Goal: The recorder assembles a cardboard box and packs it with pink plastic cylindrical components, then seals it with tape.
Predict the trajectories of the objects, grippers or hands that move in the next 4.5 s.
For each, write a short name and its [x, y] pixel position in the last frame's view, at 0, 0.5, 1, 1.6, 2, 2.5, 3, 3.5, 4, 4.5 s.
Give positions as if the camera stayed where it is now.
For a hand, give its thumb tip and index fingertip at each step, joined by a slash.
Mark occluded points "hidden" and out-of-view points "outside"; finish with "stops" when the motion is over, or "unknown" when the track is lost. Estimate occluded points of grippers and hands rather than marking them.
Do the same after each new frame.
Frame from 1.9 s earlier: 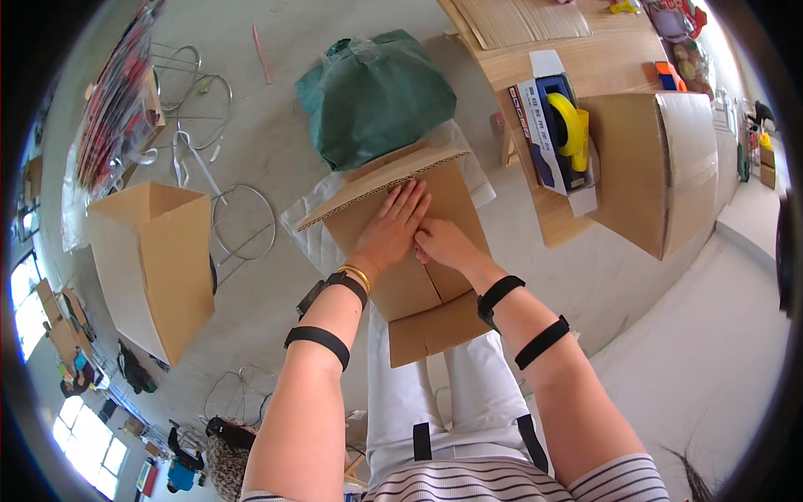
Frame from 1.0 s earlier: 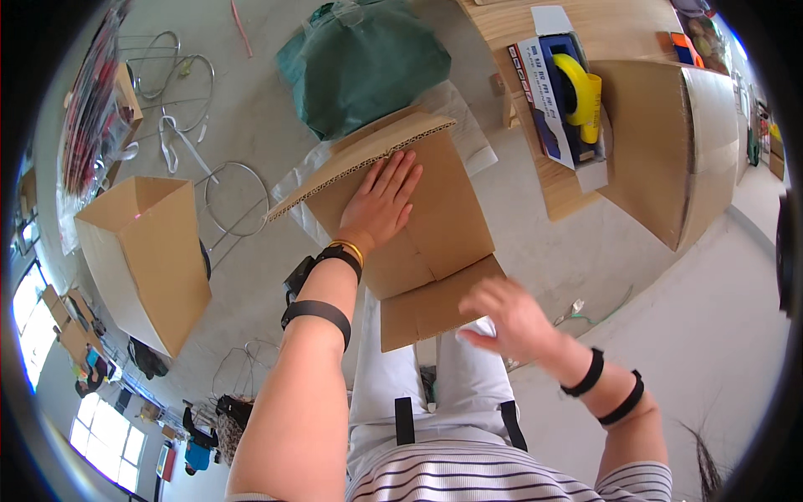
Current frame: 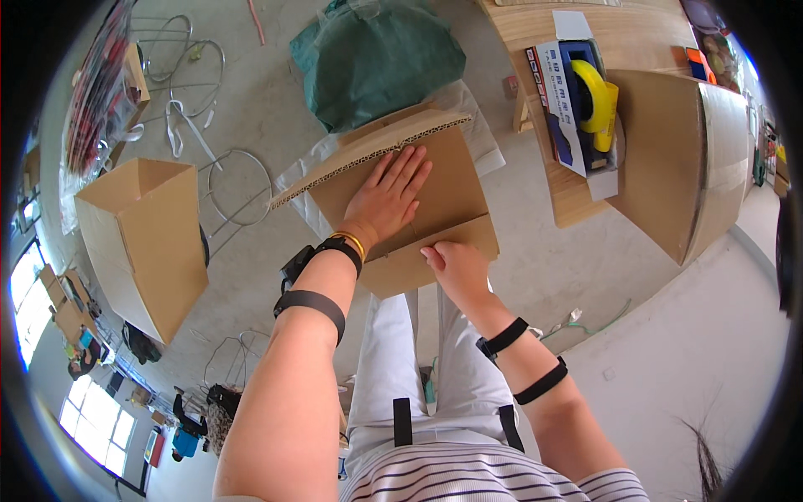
left hand: [414, 202]/[427, 161] [425, 208]/[428, 165] [437, 214]/[433, 177] [441, 210]/[436, 173] [442, 209]/[440, 175] [442, 213]/[441, 197] [445, 215]/[446, 199] [441, 216]/[435, 199] [444, 204]/[423, 169] [446, 201]/[427, 177]
right hand: [426, 250]/[438, 262] [424, 242]/[434, 246] [442, 249]/[454, 257] [329, 145]/[353, 134] [350, 169]/[361, 130] [376, 205]/[365, 154] [381, 196]/[366, 149] [393, 172]/[375, 151] [395, 183]/[377, 154] [340, 197]/[321, 201]

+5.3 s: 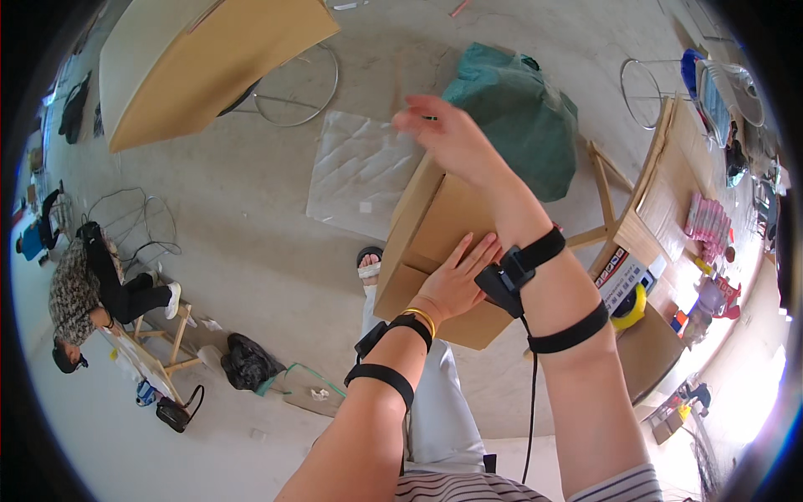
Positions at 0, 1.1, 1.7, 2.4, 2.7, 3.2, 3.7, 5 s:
small brown cardboard box: [454, 248] [466, 259] [475, 260] [473, 263] [480, 267] [482, 265] [476, 266] [485, 269]
left hand: [487, 291]/[501, 251] [471, 269]/[487, 232] [479, 264]/[496, 229] [476, 244]/[510, 195] [472, 253]/[517, 197] [469, 248]/[515, 190] [467, 247]/[514, 185] [460, 486]/[492, 459]
right hand: [403, 119]/[409, 110] [473, 325]/[508, 316] [434, 310]/[417, 303] [438, 305]/[435, 292] [437, 310]/[432, 295] [438, 303]/[437, 295] [444, 301]/[445, 293] [513, 495]/[488, 482]

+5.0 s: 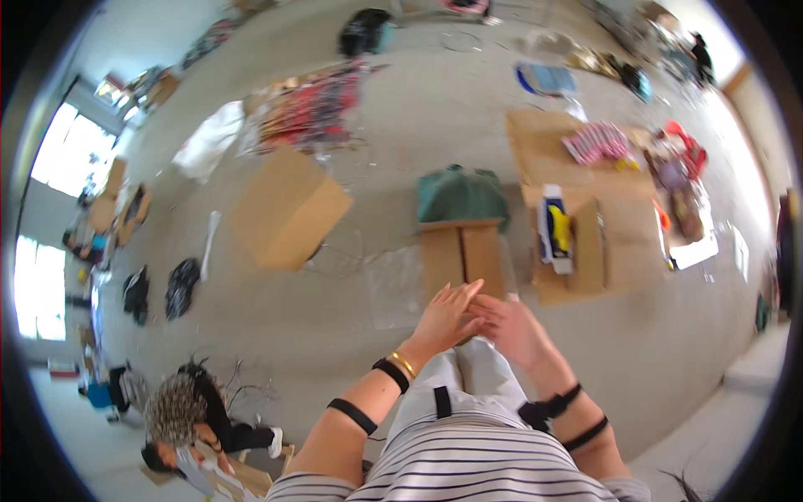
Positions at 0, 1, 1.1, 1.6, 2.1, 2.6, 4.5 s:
small brown cardboard box: [462, 259] [462, 259] [462, 259] [462, 259] [458, 278] [458, 272] [459, 270]
left hand: [482, 321]/[481, 291] [451, 310]/[434, 277] [452, 304]/[437, 273] [449, 325]/[438, 285] [458, 333]/[456, 302] [460, 305]/[454, 298] [479, 281]/[462, 261]
right hand: [511, 302]/[484, 298] [563, 326]/[563, 327] [554, 322]/[555, 321] [501, 283]/[500, 284] [455, 286]/[466, 284] [459, 285]/[469, 281] [465, 261]/[454, 240]

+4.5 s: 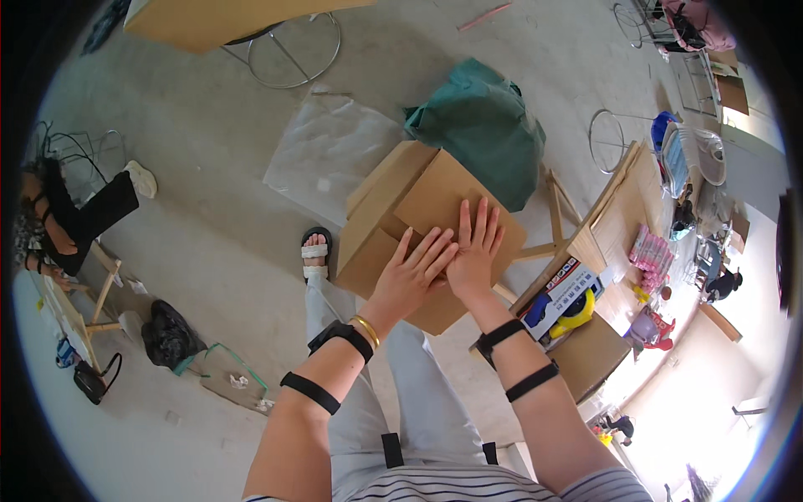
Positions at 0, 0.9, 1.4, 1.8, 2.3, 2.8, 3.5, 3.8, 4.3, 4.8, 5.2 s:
small brown cardboard box: [429, 238] [424, 233] [422, 233] [423, 232] [438, 219] [442, 212] [421, 229] [424, 229] [442, 239] [446, 235] [441, 226]
left hand: [443, 284]/[448, 241] [452, 281]/[452, 240] [452, 281]/[451, 238] [458, 279]/[458, 235] [466, 275]/[465, 233] [468, 274]/[469, 234] [454, 283]/[453, 241] [444, 285]/[441, 244] [424, 282]/[421, 239] [424, 277]/[421, 231] [416, 269]/[420, 228]
right hand: [448, 237]/[464, 202] [487, 172]/[477, 170] [488, 171]/[485, 161] [495, 169]/[493, 158] [505, 161]/[502, 153] [517, 158]/[517, 153] [486, 172]/[488, 159] [477, 174]/[481, 160] [463, 169]/[476, 154] [465, 164]/[476, 153] [457, 161]/[470, 151]

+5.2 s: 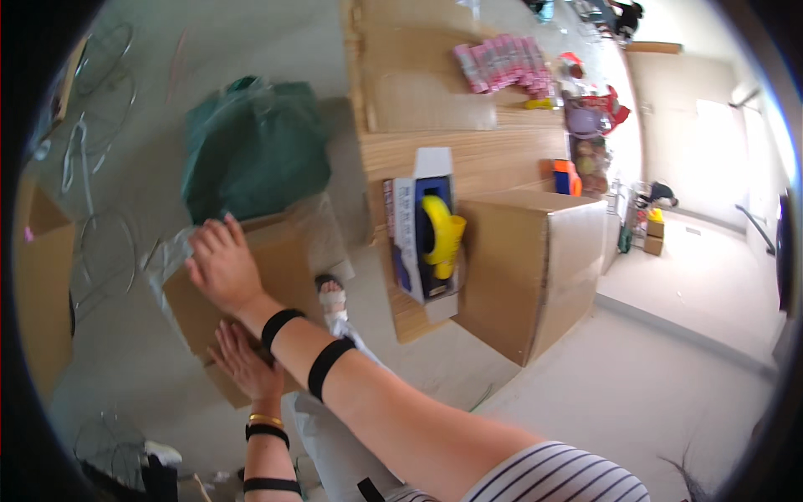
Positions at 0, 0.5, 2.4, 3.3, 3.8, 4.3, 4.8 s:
small brown cardboard box: [245, 304] [249, 306] [231, 355] [240, 345] [240, 349] [245, 364] [249, 365]
blue and orange tape dispenser: [566, 178] [566, 178] [619, 140] [304, 314] [301, 327] [295, 328] [290, 326]
left hand: [274, 341]/[235, 323] [268, 337]/[232, 319] [258, 372]/[206, 352] [280, 360]/[229, 334] [273, 360]/[222, 339] [265, 366]/[218, 349] [290, 369]/[226, 342]
right hand: [191, 262]/[195, 236] [306, 356]/[304, 338] [610, 179]/[592, 171] [299, 342]/[297, 336] [300, 356]/[290, 344] [295, 359]/[285, 344] [289, 355]/[280, 343]

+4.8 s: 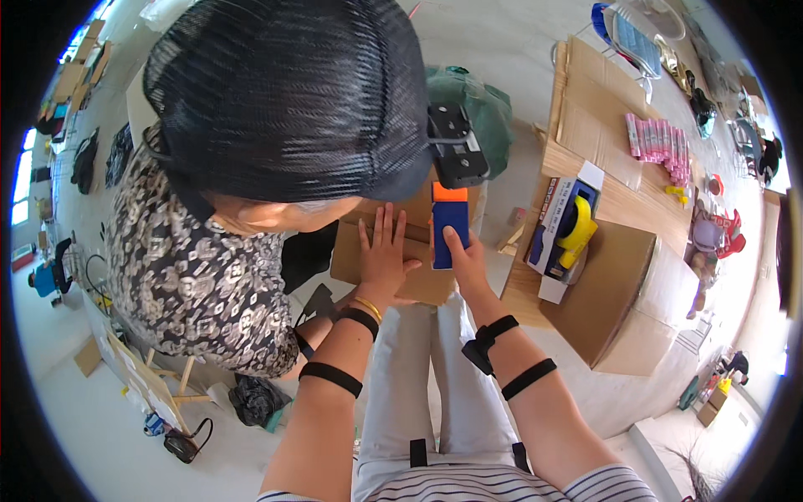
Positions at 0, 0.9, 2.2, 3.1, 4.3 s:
small brown cardboard box: [399, 238] hidden [421, 218] stops
blue and orange tape dispenser: [449, 226] [467, 329] [429, 359] [423, 356] [414, 357]
right hand: [446, 229]/[440, 227] [469, 333]/[459, 329] [430, 362]/[420, 356] [423, 358]/[414, 352] [415, 359]/[407, 353]

